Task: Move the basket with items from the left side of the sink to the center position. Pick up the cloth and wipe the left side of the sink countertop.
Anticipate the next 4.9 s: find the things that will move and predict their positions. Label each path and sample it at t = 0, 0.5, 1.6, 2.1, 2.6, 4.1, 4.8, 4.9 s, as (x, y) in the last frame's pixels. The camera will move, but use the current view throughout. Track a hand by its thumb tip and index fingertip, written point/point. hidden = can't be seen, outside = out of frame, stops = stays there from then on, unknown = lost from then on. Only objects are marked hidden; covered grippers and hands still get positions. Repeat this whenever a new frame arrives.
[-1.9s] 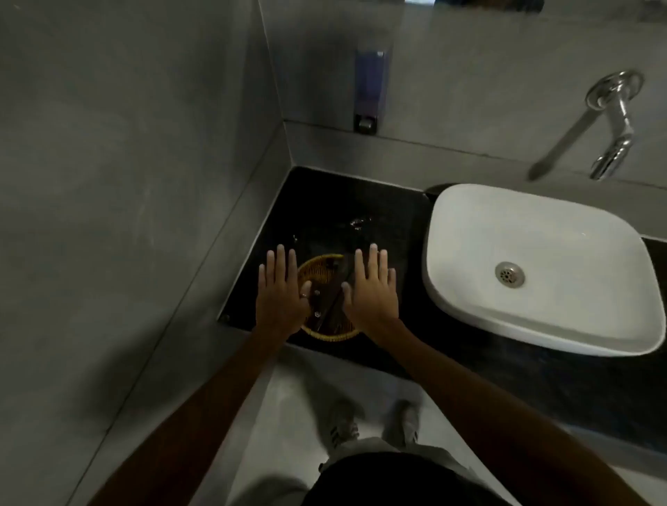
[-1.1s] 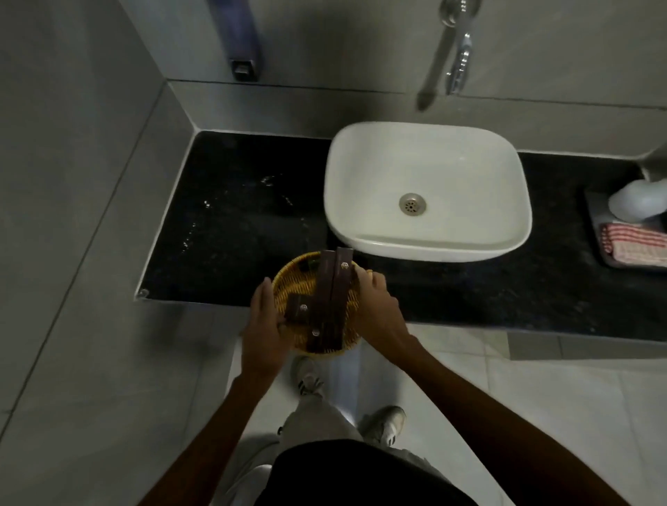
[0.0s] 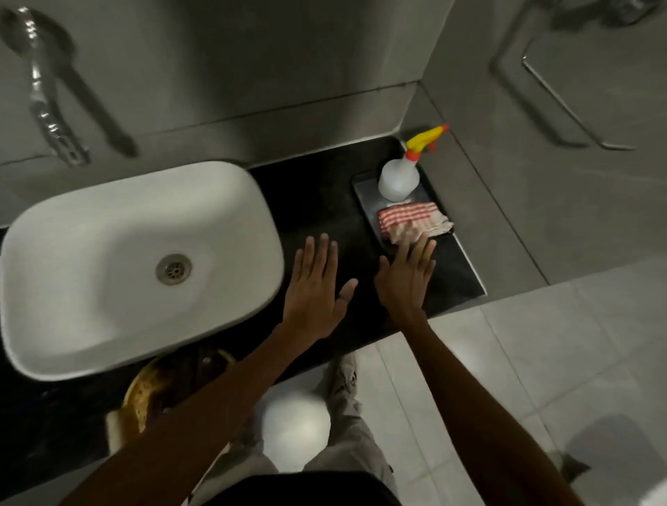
red and white checkered cloth: (414, 221) (410, 224) (16, 430) (59, 405) (24, 312) outside outside outside
left hand: (357, 276)/(334, 241) (388, 244)/(373, 219) outside outside outside outside outside outside
right hand: (385, 257)/(415, 234) (414, 228)/(422, 210) (19, 429)/(45, 415) (22, 397)/(84, 381) outside/(41, 289) outside/(25, 311) outside/(5, 335) outside/(2, 346)

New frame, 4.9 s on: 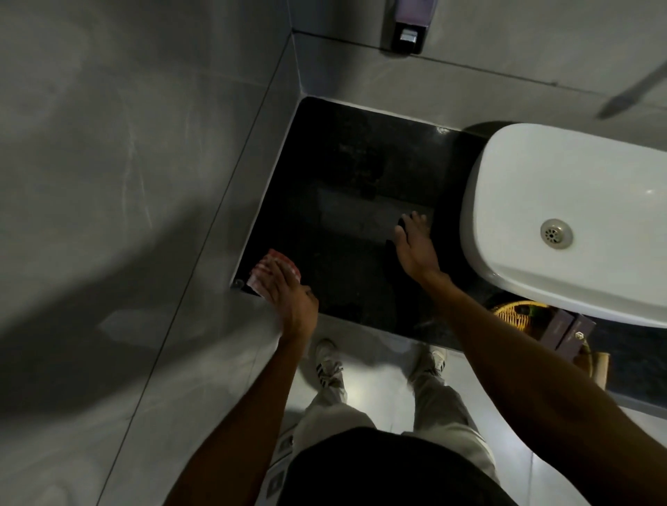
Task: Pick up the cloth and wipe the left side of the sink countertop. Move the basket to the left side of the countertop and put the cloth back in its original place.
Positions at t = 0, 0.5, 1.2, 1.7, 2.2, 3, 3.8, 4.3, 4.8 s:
yellow wicker basket with brown boxes: (542, 343) (542, 343) (542, 343) (542, 343) (542, 343) (458, 344) (356, 260) stops
red and white checkered cloth: (273, 272) (354, 295) (300, 302) (357, 210) (363, 186) (363, 186) (363, 186) (380, 172) outside
left hand: (309, 293)/(278, 263) (366, 331)/(370, 286) (308, 291)/(320, 290) (333, 168)/(347, 187) (408, 284)/(409, 246) (428, 344)/(424, 300) (341, 187)/(319, 167) (372, 175)/(378, 170) outside
right hand: (400, 230)/(407, 219) (391, 245)/(394, 235) (353, 280)/(357, 268) (380, 202)/(388, 192) (436, 279)/(450, 244) (498, 368)/(498, 356) (403, 201)/(409, 205) (401, 170)/(399, 176) outside

